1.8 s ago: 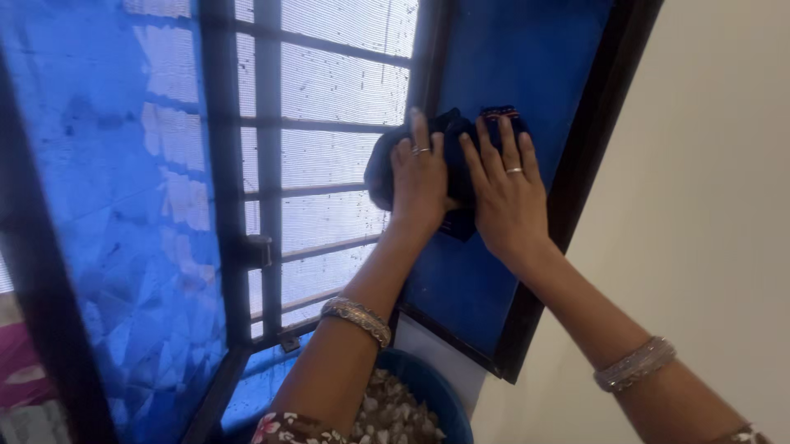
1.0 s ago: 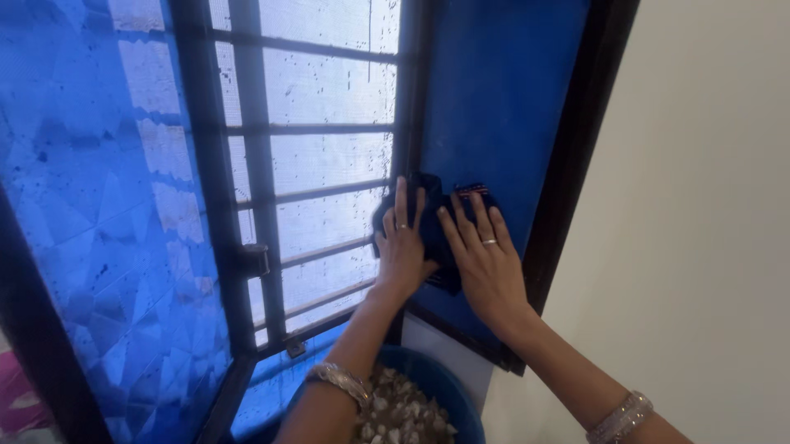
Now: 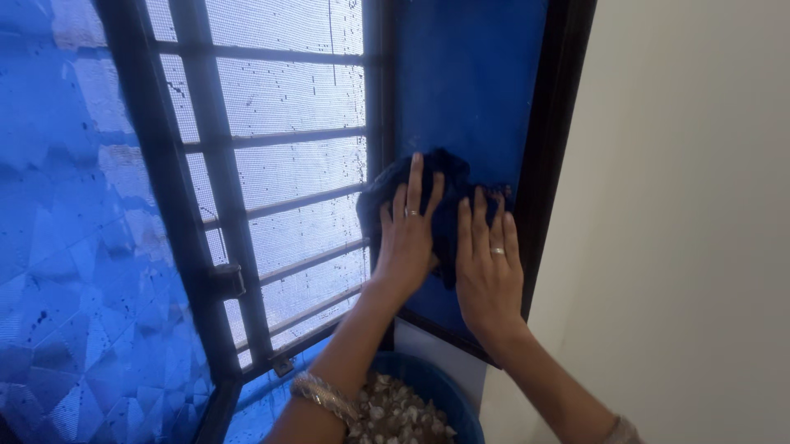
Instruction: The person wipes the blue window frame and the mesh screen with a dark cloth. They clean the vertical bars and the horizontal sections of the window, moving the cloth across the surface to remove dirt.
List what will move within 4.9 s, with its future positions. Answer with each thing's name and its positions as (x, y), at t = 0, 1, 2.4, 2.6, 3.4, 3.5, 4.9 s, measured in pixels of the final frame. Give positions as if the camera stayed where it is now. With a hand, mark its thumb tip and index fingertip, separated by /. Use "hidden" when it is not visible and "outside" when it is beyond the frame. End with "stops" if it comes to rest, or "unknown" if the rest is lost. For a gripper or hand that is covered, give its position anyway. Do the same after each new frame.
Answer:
dark navy cloth: (437, 210) (420, 255) (414, 234) (423, 294) (425, 239) (425, 247) (435, 329)
left hand: (431, 249)/(438, 170) (427, 303)/(411, 230) (412, 273)/(402, 210) (418, 336)/(412, 267) (413, 279)/(419, 215) (413, 285)/(417, 222) (446, 370)/(431, 306)
right hand: (471, 240)/(467, 195) (450, 278)/(436, 236) (451, 258)/(433, 220) (456, 318)/(439, 278) (457, 270)/(449, 231) (455, 279)/(447, 241) (477, 351)/(458, 313)

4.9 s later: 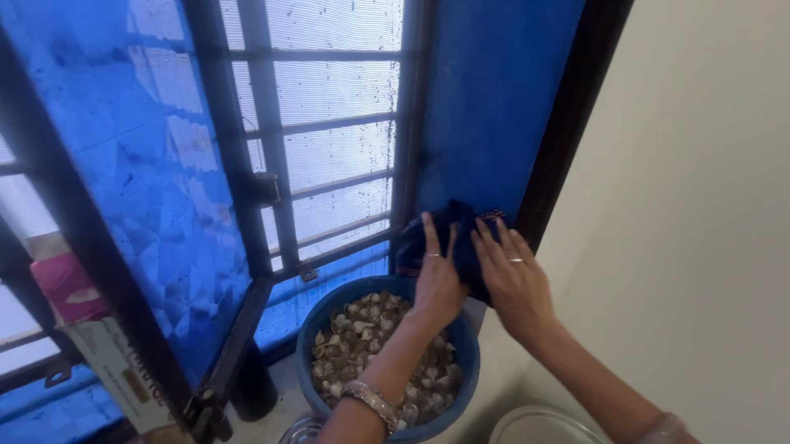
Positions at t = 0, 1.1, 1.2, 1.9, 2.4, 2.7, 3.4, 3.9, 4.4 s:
dark navy cloth: (456, 245) (495, 230) (498, 231) (505, 189) (492, 225) (493, 241) (492, 254) (493, 251) (531, 166)
left hand: (460, 284)/(453, 225) (492, 253)/(501, 201) (482, 255)/(503, 200) (502, 210)/(514, 149) (485, 247)/(499, 197) (486, 263)/(504, 215) (484, 273)/(501, 228) (483, 270)/(503, 224) (521, 194)/(535, 136)
right hand: (494, 268)/(480, 231) (521, 277)/(538, 228) (530, 269)/(539, 222) (553, 227)/(560, 172) (537, 265)/(540, 216) (529, 282)/(536, 238) (526, 284)/(528, 270) (533, 295)/(539, 251) (579, 213)/(584, 182)

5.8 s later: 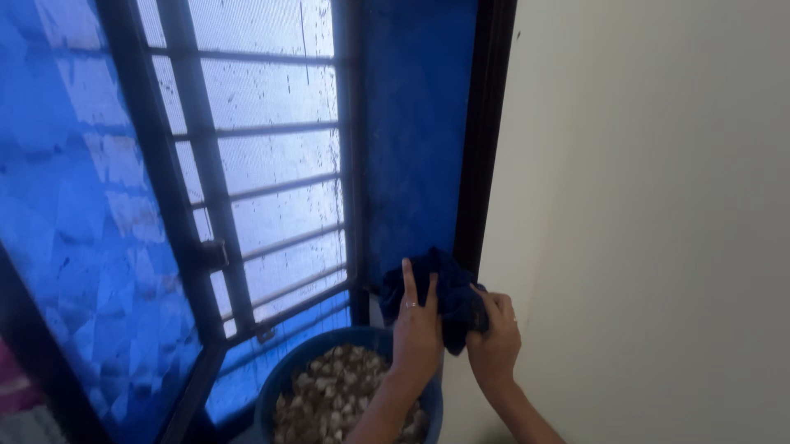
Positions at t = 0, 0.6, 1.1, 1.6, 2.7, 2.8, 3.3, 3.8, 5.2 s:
dark navy cloth: (436, 294) (430, 333) (430, 342) (408, 370) (334, 381) (345, 373) (354, 366) (356, 357) (371, 353)
left hand: (436, 312)/(432, 268) (427, 355)/(427, 312) (422, 363)/(425, 320) (361, 387)/(385, 328) (298, 338)/(295, 331) (312, 335)/(308, 327) (331, 323)/(326, 339) (336, 321)/(335, 325) (351, 313)/(348, 317)
right hand: (480, 324)/(474, 286) (471, 360)/(466, 328) (469, 374)/(466, 344) (448, 415)/(435, 367) (395, 397)/(396, 353) (414, 378)/(404, 349) (358, 305)/(352, 291) (367, 326)/(362, 313) (385, 329)/(381, 325)

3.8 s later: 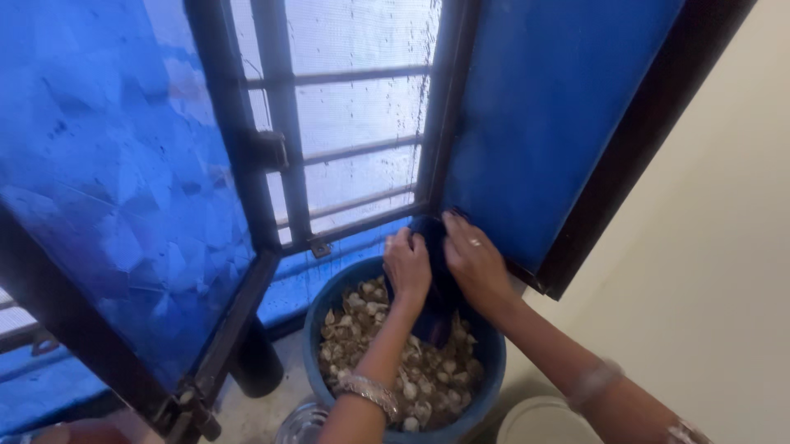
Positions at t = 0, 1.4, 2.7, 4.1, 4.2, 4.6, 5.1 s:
dark navy cloth: (436, 277) (455, 278) (459, 275) (473, 294) (463, 287) (466, 289) (441, 291)
left hand: (415, 233)/(412, 236) (437, 228)/(431, 232) (443, 237)/(438, 236) (460, 260)/(455, 256) (450, 254)/(445, 253) (454, 255)/(449, 254) (425, 237)/(422, 238)
right hand: (458, 248)/(454, 232) (478, 256)/(474, 250) (485, 260)/(475, 251) (504, 277)/(499, 274) (481, 266)/(474, 258) (495, 269)/(482, 258) (450, 234)/(448, 235)

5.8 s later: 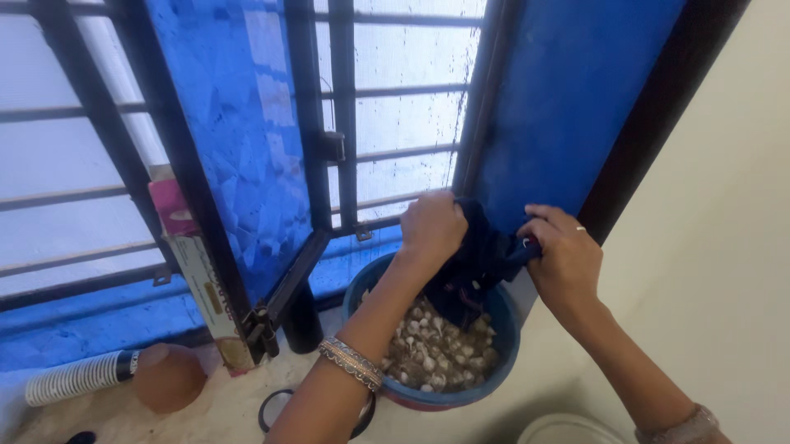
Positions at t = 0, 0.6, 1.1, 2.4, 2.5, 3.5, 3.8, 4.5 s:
dark navy cloth: (474, 259) (434, 41) outside outside outside outside outside outside
left hand: (456, 203)/(449, 209) (422, 8)/(419, 24) (398, 4)/outside (389, 7)/outside (389, 0)/outside outside outside outside
right hand: (534, 245)/(526, 236) (490, 75)/(520, 45) outside outside outside outside outside outside

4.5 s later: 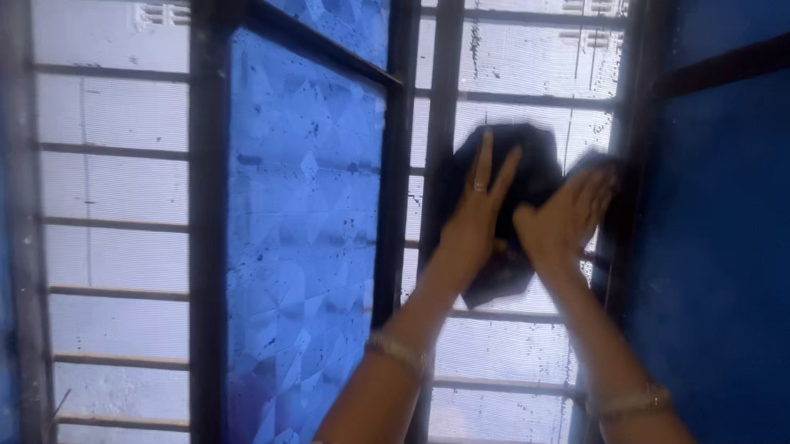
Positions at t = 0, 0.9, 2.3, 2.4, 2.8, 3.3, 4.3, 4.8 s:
dark navy cloth: (516, 202) (529, 205) (520, 223) (519, 249) (528, 224) (525, 224) (519, 275) (516, 281)
left hand: (504, 249)/(519, 149) (513, 261)/(527, 157) (505, 276)/(525, 179) (505, 304)/(524, 210) (510, 276)/(536, 180) (510, 278)/(534, 179) (502, 322)/(526, 238) (497, 324)/(524, 249)
right hand: (529, 207)/(598, 163) (538, 221)/(610, 177) (533, 239)/(598, 193) (531, 268)/(597, 225) (544, 240)/(610, 192) (540, 238)/(607, 190) (525, 291)/(586, 247) (521, 297)/(583, 261)

